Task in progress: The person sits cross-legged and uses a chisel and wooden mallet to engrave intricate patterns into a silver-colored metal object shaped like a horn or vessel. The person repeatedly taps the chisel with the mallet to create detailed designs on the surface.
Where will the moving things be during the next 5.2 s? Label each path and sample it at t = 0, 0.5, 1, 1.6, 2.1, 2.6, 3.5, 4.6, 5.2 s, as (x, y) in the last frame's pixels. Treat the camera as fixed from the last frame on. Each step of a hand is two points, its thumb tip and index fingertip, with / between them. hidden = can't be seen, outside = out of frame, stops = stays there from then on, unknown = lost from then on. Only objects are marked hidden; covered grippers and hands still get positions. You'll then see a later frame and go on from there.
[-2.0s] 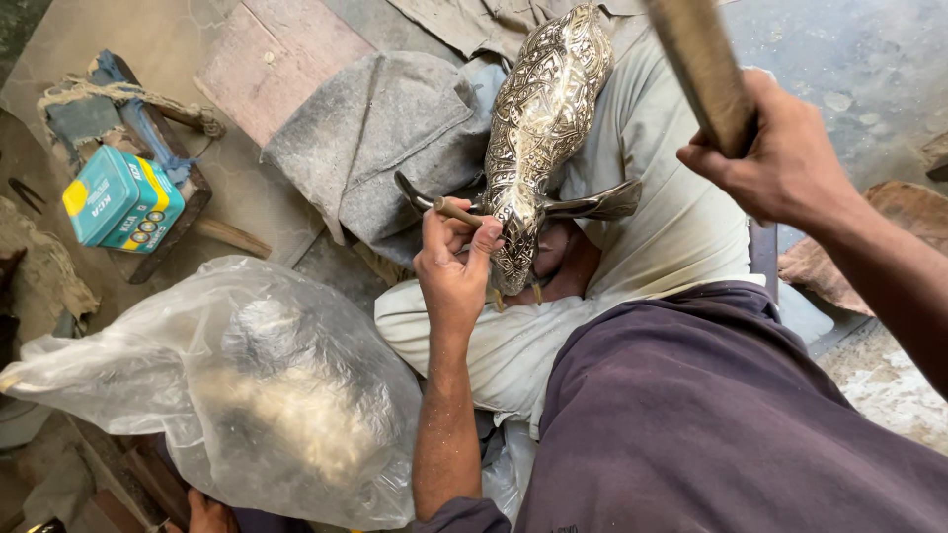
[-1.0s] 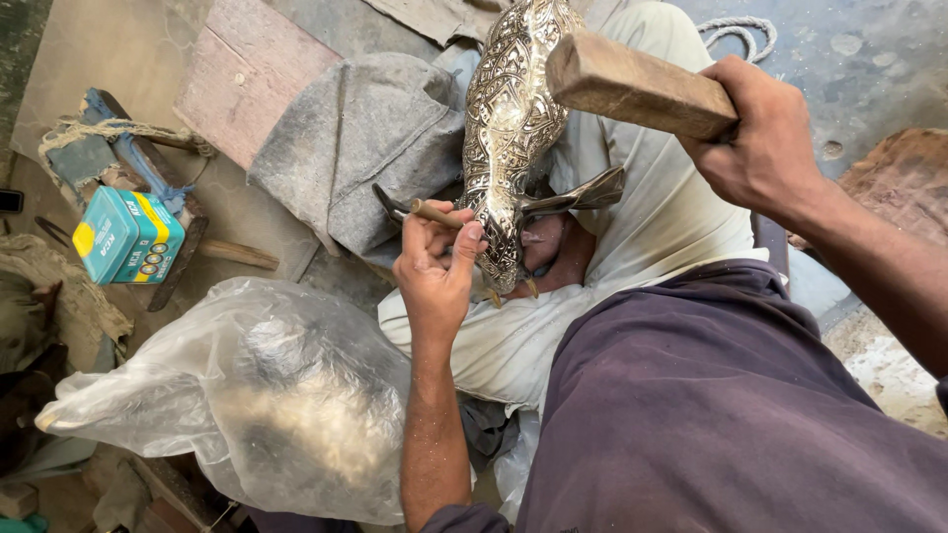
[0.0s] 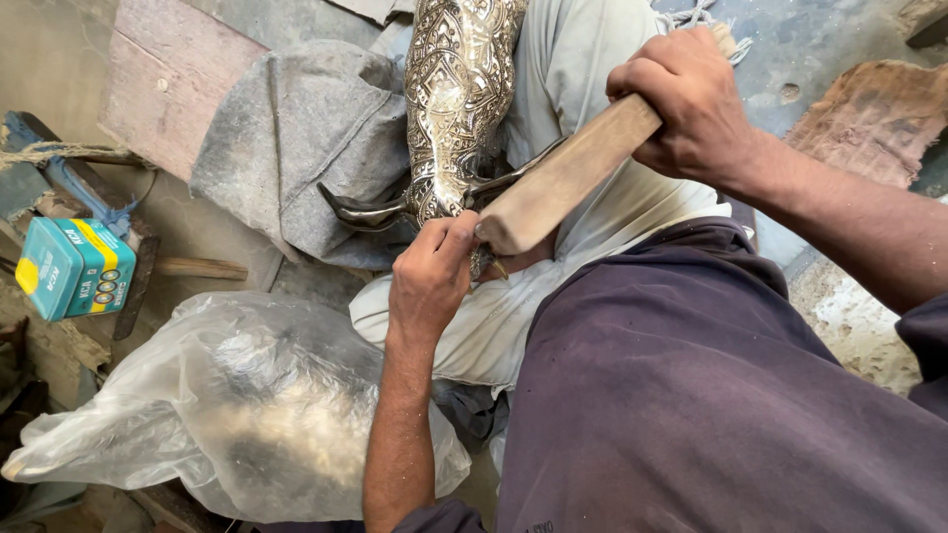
wooden mallet stick: (592, 157) (599, 136) (600, 147) (587, 175) (588, 188) (582, 189) (584, 80) (516, 104) (512, 106)
small metal chisel: (461, 231) (442, 222) (465, 238) hidden hidden hidden (376, 213) (427, 157) (416, 158)
left hand: (467, 239)/(472, 212) (463, 222)/(448, 212) (479, 237)/(467, 224) (468, 269)/(469, 240) (485, 261)/(481, 238) (467, 259)/(465, 245) (397, 208)/(371, 196) (442, 174)/(416, 141) (437, 172)/(412, 147)
right hand: (604, 115)/(620, 97) (642, 113)/(635, 96) (648, 118)/(638, 95) (612, 142)/(610, 123) (598, 143)/(612, 118) (607, 137)/(617, 120) (581, 151)/(590, 45) (593, 90)/(568, 67) (597, 101)/(573, 80)

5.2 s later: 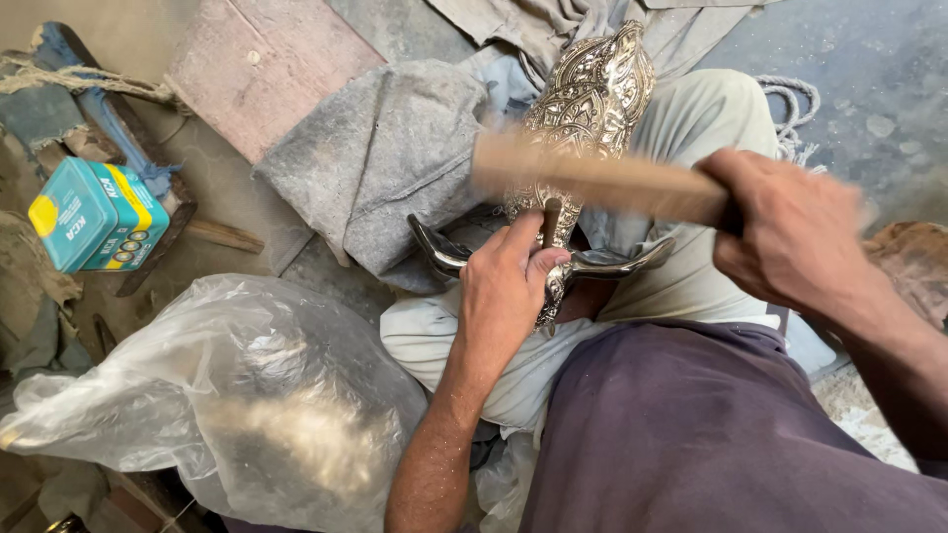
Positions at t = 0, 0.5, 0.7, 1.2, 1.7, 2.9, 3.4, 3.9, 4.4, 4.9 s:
wooden mallet stick: (637, 185) (638, 179) (627, 182) (629, 195) (600, 175) (649, 217) (630, 201) (660, 239) (630, 215) (633, 241)
small metal chisel: (550, 225) (546, 225) (544, 231) (541, 237) (538, 244) hidden (547, 254) (553, 258) (559, 262) hidden
left hand: (569, 246)/(548, 212) (571, 247)/(543, 223) (566, 246)/(539, 227) (563, 249)/(538, 235) (562, 255)/(538, 249) (566, 262)/(552, 248) (569, 271)/(550, 255) (571, 275)/(555, 263) (570, 276)/(562, 254) (564, 281)/(568, 266)
right hand: (729, 214)/(709, 185) (733, 199)/(720, 166) (733, 204)/(715, 168) (725, 209)/(703, 164) (702, 200)/(687, 154) (736, 216)/(719, 183) (725, 231)/(720, 191) (740, 257)/(729, 218) (721, 255)/(714, 208) (726, 239)/(713, 209)

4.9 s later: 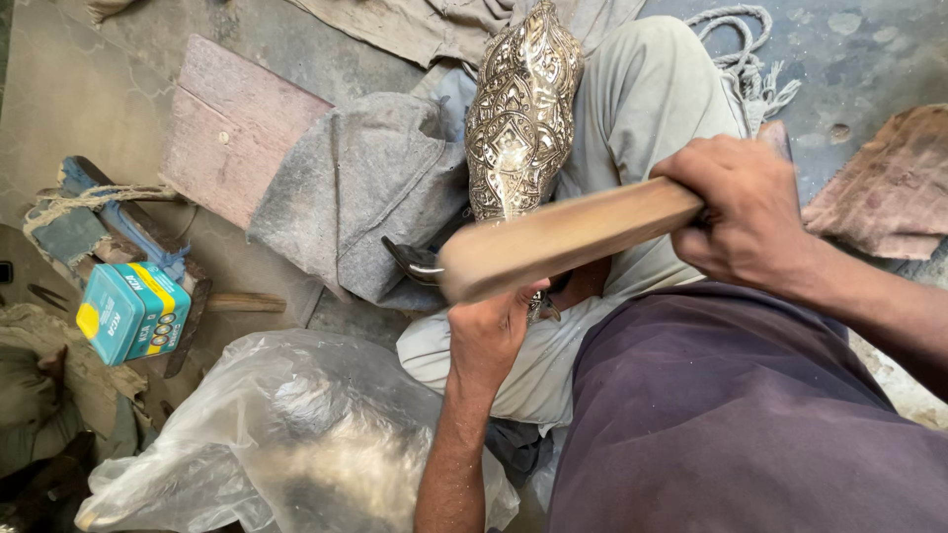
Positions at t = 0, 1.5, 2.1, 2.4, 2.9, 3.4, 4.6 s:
wooden mallet stick: (592, 227) (652, 162) (666, 124) (620, 167) (666, 93) (668, 74) (616, 177)
small metal chisel: hidden (528, 219) (539, 219) (542, 225) (543, 219) (549, 223) (543, 244)
left hand: (536, 282)/(535, 267) (538, 238)/(520, 197) (527, 243)/(529, 203) (517, 252)/(536, 206) (521, 247)/(536, 200) (529, 247)/(543, 205) (549, 254)/(538, 232)
right hand: (681, 202)/(658, 177) (721, 168)/(708, 141) (685, 190)/(693, 151) (670, 179)/(661, 147) (671, 181)/(677, 147) (667, 171)/(679, 135) (674, 171)/(654, 143)

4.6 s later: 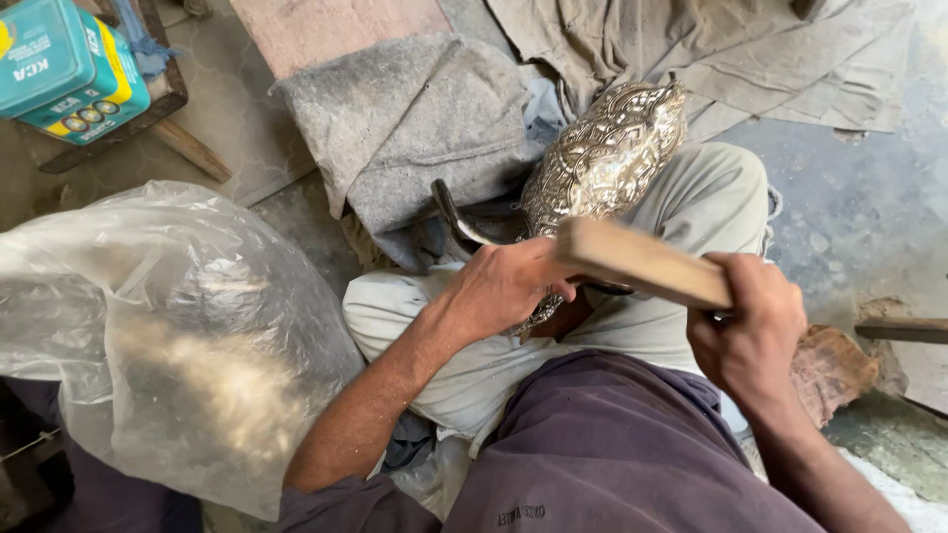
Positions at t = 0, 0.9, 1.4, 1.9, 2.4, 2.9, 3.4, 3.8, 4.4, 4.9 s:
wooden mallet stick: (655, 266) (660, 239) (658, 231) (684, 200) (772, 194) (732, 265) (795, 299) (632, 294) (797, 293) (794, 293)
small metal chisel: (575, 278) (566, 273) (557, 270) (472, 254) (565, 278) (597, 288) (598, 295) stops
left hand: (570, 289)/(581, 267) (536, 278)/(571, 247) (528, 281)/(563, 244) (492, 258)/(483, 247) (559, 292)/(570, 252) (568, 292)/(598, 277) (564, 297)/(595, 289) (565, 298)/(599, 285) stops
right hand: (697, 291)/(706, 263) (677, 277)/(692, 249) (665, 270)/(687, 248) (666, 291)/(709, 273) (686, 313)/(702, 277) (664, 306)/(677, 309) (670, 311)/(672, 314) (665, 316)/(684, 302) (677, 304)/(693, 302) (679, 296)/(699, 295)

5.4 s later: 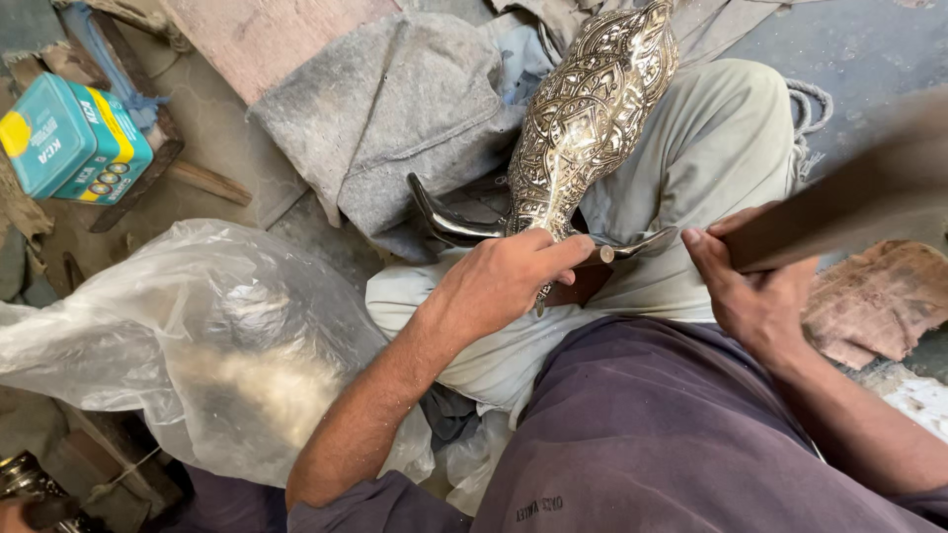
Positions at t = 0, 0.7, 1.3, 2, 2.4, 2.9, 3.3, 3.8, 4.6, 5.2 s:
wooden mallet stick: (837, 200) (686, 227) (814, 160) (805, 177) (623, 229) (618, 229) (761, 122) (747, 113) (593, 168) (653, 109)
small metal chisel: (592, 258) (586, 261) (586, 248) (575, 253) (570, 251) (563, 249) (558, 248) (548, 249) (531, 251) (527, 252)
left hand: (553, 269)/(582, 249) (553, 273)/(575, 251) (550, 264)/(579, 240) (549, 268)/(569, 237) (539, 272)/(570, 233) (531, 275)/(558, 234) (535, 272)/(551, 234) (537, 271)/(541, 236) (527, 270)/(531, 231) (534, 268)/(527, 242)
right hand: (695, 237)/(720, 232) (686, 255)/(711, 239) (685, 235)/(699, 234) (677, 222)/(699, 217) (692, 241)/(701, 215) (694, 237)/(699, 213) (660, 236)/(685, 219) (657, 212)/(675, 188) (679, 191)/(675, 148) (649, 197)/(661, 145)

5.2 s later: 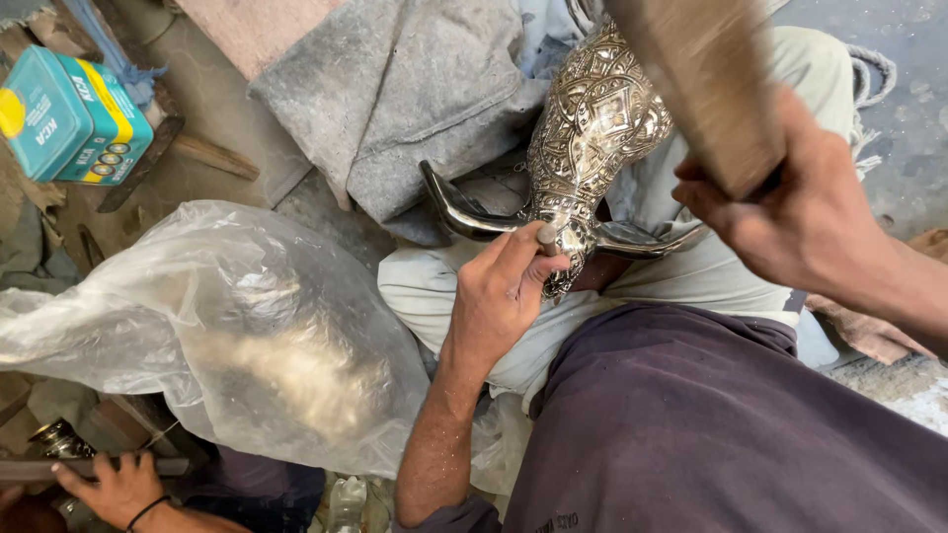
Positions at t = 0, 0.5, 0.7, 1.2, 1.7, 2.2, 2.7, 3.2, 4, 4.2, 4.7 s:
wooden mallet stick: (704, 81) (637, 96) (607, 146) (617, 128) (586, 118) (578, 125) (570, 134) (581, 140) (564, 168) (622, 192) (565, 178)
small metal chisel: (550, 241) (546, 238) (542, 241) (535, 245) (537, 247) (536, 244) (536, 241) (538, 250) (531, 249) (537, 259) (527, 250)
left hand: (557, 259)/(550, 231) (563, 254)/(544, 236) (560, 259)/(544, 240) (561, 261)/(538, 245) (556, 259)/(538, 237) (554, 263)/(537, 243) (559, 255)/(540, 240) (559, 265)/(542, 247) stops
right hand: (692, 185)/(710, 124) (691, 174)/(703, 115) (704, 192)/(694, 141) (680, 199)/(685, 151) (698, 179)/(704, 132) (694, 195)/(684, 159) (672, 169)/(668, 132) (694, 182)/(684, 145) (691, 170)/(666, 134) (695, 167)/(680, 152) (702, 179)/(682, 133)

